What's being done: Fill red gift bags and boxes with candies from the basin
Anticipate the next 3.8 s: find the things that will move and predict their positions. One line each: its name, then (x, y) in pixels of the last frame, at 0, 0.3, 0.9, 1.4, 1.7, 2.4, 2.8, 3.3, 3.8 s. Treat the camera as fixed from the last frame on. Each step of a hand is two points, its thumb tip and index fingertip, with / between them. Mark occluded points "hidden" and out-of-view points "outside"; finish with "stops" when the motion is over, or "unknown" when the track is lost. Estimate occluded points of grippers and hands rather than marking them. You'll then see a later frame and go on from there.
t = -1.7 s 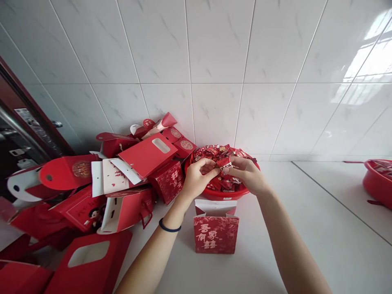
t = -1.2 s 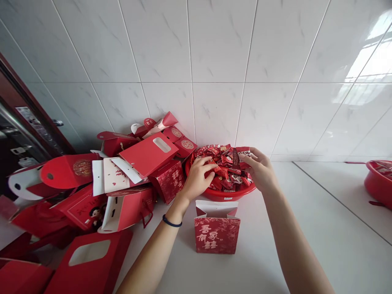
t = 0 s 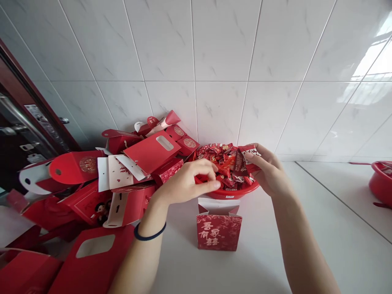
red floral gift bag with Chinese characters: (219, 229) (220, 224) (223, 217) (225, 218) (225, 219) (226, 216) (226, 214) (222, 211) (223, 211)
bunch of red and white wrapped candies: (249, 154) (241, 161) (230, 174) (229, 183) (229, 186) (227, 197) hidden hidden hidden
right hand: (244, 152)/(241, 151) (237, 165)/(233, 160) (226, 180)/(235, 183) (226, 188)/(223, 190) (229, 189)/(226, 192) (231, 180)/(228, 181) (256, 161)/(253, 162) (256, 166)/(250, 164) (263, 174)/(250, 169)

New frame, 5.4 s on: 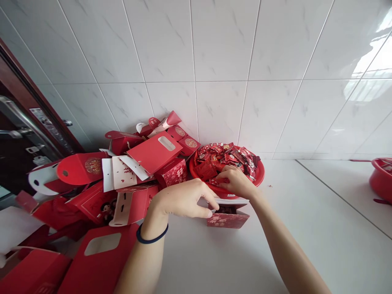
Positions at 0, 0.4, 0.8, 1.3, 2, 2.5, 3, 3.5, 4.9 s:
red floral gift bag with Chinese characters: (227, 217) (228, 216) (226, 212) stops
red wrapped candies: hidden hidden hidden (232, 165) (234, 156) (229, 159) (226, 180) hidden hidden
left hand: (213, 215)/(218, 221) (214, 217)/(223, 213) (217, 208)/(221, 207) (217, 198)/(224, 192) (215, 188)/(223, 187) (215, 190)/(220, 187) (216, 198)/(222, 188) (218, 200)/(225, 187) (218, 199)/(221, 194)
right hand: (219, 182)/(214, 183) (213, 181)/(212, 181) (227, 167)/(223, 161) (229, 168)/(225, 160) (231, 158)/(235, 155) (230, 161)/(228, 155) (229, 178)/(225, 175) (233, 180)/(227, 176) (237, 191)/(237, 197)

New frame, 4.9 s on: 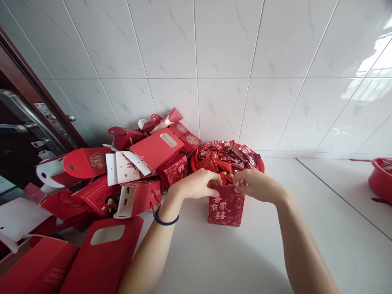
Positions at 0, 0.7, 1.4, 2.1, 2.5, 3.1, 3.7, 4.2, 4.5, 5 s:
red floral gift bag with Chinese characters: (225, 205) (228, 205) (298, 161) (258, 152) (256, 148) (259, 148) stops
plain red gift bag with window: (156, 150) (156, 150) (156, 150) (156, 150) (156, 150) (156, 150) (159, 147) (239, 215) (237, 221) (232, 221)
left hand: (219, 195)/(221, 189) (222, 194)/(211, 200) (235, 178)/(223, 189) (233, 182)/(220, 187) (234, 183)/(223, 188) (215, 158)/(216, 162) (152, 159)/(149, 151) (216, 186)/(230, 182) (229, 202)/(234, 214) (224, 199)/(232, 208)
right hand: (237, 187)/(237, 192) (239, 192)/(245, 198) (312, 156)/(311, 159) (258, 146)/(260, 146) (256, 145)/(257, 150) (251, 152)/(248, 152) (318, 142)/(319, 146) (308, 147)/(302, 152) (245, 184)/(248, 193) (239, 187)/(253, 195)

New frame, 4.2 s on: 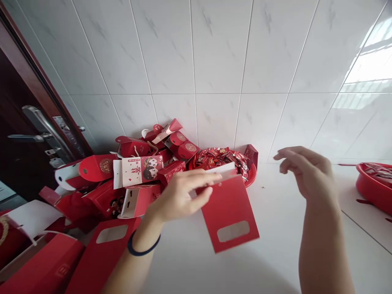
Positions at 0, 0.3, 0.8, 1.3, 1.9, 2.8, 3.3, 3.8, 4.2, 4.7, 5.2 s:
plain red gift bag with window: (228, 210) (230, 219) (225, 219) (224, 225) (220, 223) (220, 214) stops
handful of red and gold wrapped candies: hidden hidden hidden hidden hidden hidden (218, 165) (211, 169) (209, 168) (207, 172) (202, 171)
left hand: (209, 185)/(220, 181) (222, 201)/(226, 213) (218, 199)/(225, 207) unknown
right hand: (283, 152)/(279, 156) (235, 185)/(239, 193) (231, 188)/(244, 195) (230, 197)/(241, 205) (248, 173)/(247, 176) (235, 173)/(235, 180) (221, 166)/(217, 166) (228, 169)/(219, 161) (236, 166)/(230, 162) (230, 179)/(226, 176) (228, 185)/(224, 177)

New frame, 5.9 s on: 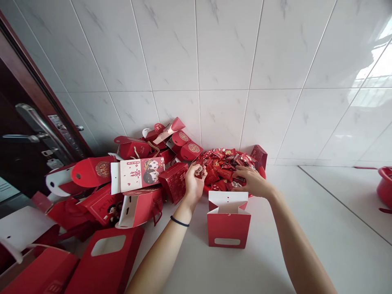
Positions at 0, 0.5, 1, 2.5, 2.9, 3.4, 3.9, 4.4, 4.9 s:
handful of red and gold wrapped candies: (200, 172) (200, 174) (203, 173) (206, 169) stops
left hand: (200, 165)/(197, 165) (201, 167)/(197, 166) (203, 166)/(200, 165) (206, 162)/(204, 165) (206, 162)/(206, 165) (209, 163)/(209, 158) (213, 168)/(211, 162) stops
right hand: (232, 187)/(232, 181) (225, 162)/(219, 162) (226, 156)/(224, 160) (220, 161)/(217, 160) (221, 159)/(218, 157) (220, 162)/(219, 161) (215, 169)/(216, 168) (235, 165)/(229, 157) (234, 164)/(228, 157)

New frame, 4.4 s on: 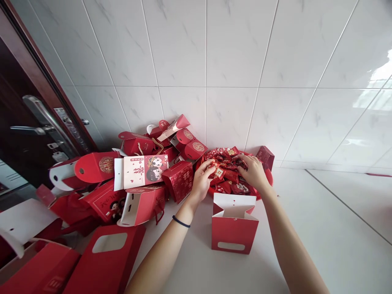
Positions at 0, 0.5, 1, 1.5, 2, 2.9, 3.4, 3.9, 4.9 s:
handful of red and gold wrapped candies: (213, 169) (213, 169) (212, 169) (213, 168) (214, 168) (214, 168) (214, 168) (214, 168) (224, 175)
few dark red wrapped candies: hidden (241, 163) (238, 158) (241, 163) (238, 162) (236, 180) (233, 174) (246, 171) (252, 177)
left hand: (216, 167)/(214, 160) (216, 167)/(214, 161) (218, 168)/(215, 160) (219, 169)/(214, 158) (220, 170)/(215, 159) (220, 170)/(215, 159) (220, 170)/(215, 159) (220, 170)/(215, 159) (235, 175)/(238, 165)
right hand: (240, 165)/(235, 157) (239, 165)/(233, 157) (242, 159)/(239, 152) (243, 159)/(240, 155) (240, 161)/(237, 156) (227, 190)/(241, 189) (234, 184)/(240, 181) (239, 169)/(241, 166) (252, 181)/(247, 172)

